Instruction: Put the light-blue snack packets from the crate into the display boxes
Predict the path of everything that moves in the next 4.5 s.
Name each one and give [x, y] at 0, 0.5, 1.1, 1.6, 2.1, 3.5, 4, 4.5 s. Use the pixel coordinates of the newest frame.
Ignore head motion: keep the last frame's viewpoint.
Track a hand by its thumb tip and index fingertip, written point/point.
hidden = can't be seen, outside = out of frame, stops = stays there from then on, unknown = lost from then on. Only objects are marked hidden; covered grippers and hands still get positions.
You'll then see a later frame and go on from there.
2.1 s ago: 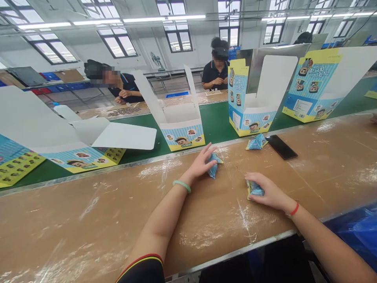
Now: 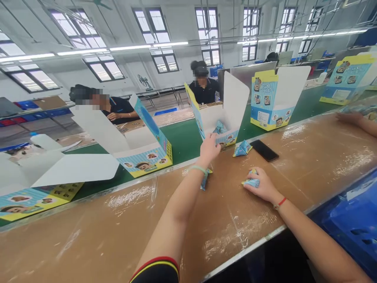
pair of light-blue snack packets: [206, 178] [206, 178] [206, 178] [211, 170] [217, 170] hidden hidden [233, 147]
pair of light-blue snack packets: [252, 180] [257, 177] [265, 174] [287, 156] [287, 90] hidden hidden hidden
open blue and yellow display box: [219, 124] [220, 132] [214, 127] [211, 135] stops
left hand: [217, 144]/[217, 134] [222, 160]/[221, 151] [216, 141]/[213, 133] [219, 174]/[219, 165] [224, 170]/[224, 165] unknown
right hand: [244, 185]/[246, 181] [248, 183]/[249, 180] [255, 179]/[255, 176] [275, 155]/[279, 148] [305, 71]/[305, 73] outside outside outside

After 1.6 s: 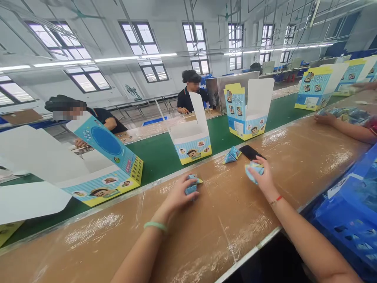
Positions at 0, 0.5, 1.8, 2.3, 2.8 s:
pair of light-blue snack packets: [192, 185] [199, 185] hidden hidden [213, 159]
pair of light-blue snack packets: [254, 171] [255, 103] hidden hidden hidden
right hand: [249, 167]/[255, 158] [270, 84]/[272, 85] outside outside outside

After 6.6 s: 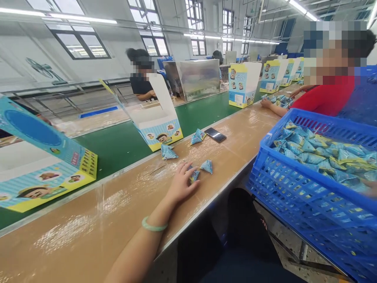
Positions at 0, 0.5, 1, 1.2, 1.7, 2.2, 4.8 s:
light-blue pyramid snack packet: [194, 176] [192, 175] [192, 176] [172, 188] [165, 198] [162, 198] hidden
light-blue pyramid snack packet: [207, 167] [207, 167] [207, 167] [207, 167] [207, 167] [206, 168] [194, 175]
small handful of light-blue snack packets: hidden hidden [287, 165] [189, 188] [177, 192] [181, 185] [181, 185]
left hand: [196, 180]/[197, 169] [195, 179]/[196, 168] [194, 181]/[193, 170] [177, 189]/[175, 175] [181, 202]/[169, 177] [177, 202]/[164, 179] unknown

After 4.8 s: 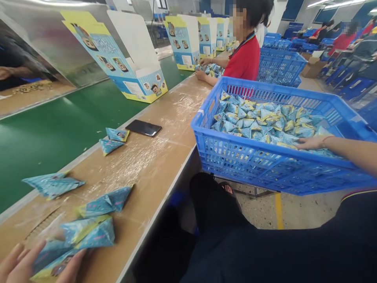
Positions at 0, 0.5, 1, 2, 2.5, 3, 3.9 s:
large handful of light-blue snack packets: hidden [336, 120] [265, 161] outside outside outside outside
light-blue pyramid snack packet: hidden hidden hidden hidden [103, 210] [74, 233] [139, 158]

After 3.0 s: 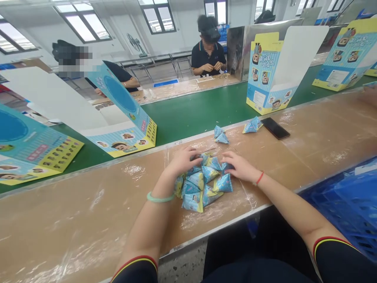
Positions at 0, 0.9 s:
light-blue pyramid snack packet: [224, 166] [279, 150]
right hand: [227, 170]/[220, 163] [276, 152]/[280, 141]

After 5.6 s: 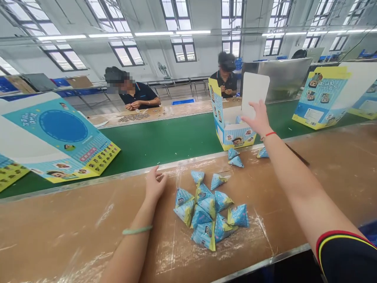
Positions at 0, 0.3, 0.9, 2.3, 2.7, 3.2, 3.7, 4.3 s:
light-blue pyramid snack packet: [239, 216] [239, 216] [274, 198] [268, 195] [277, 197] [267, 187] [279, 188] [290, 185]
left hand: [167, 174]/[160, 165] [170, 175]/[168, 171] stops
right hand: [241, 120]/[247, 107] [240, 160]/[240, 160] [272, 202]/[268, 193] [269, 202]/[270, 193] [285, 208]/[280, 190] [267, 191]/[271, 187] [291, 191]/[283, 190] [297, 188]/[298, 195]

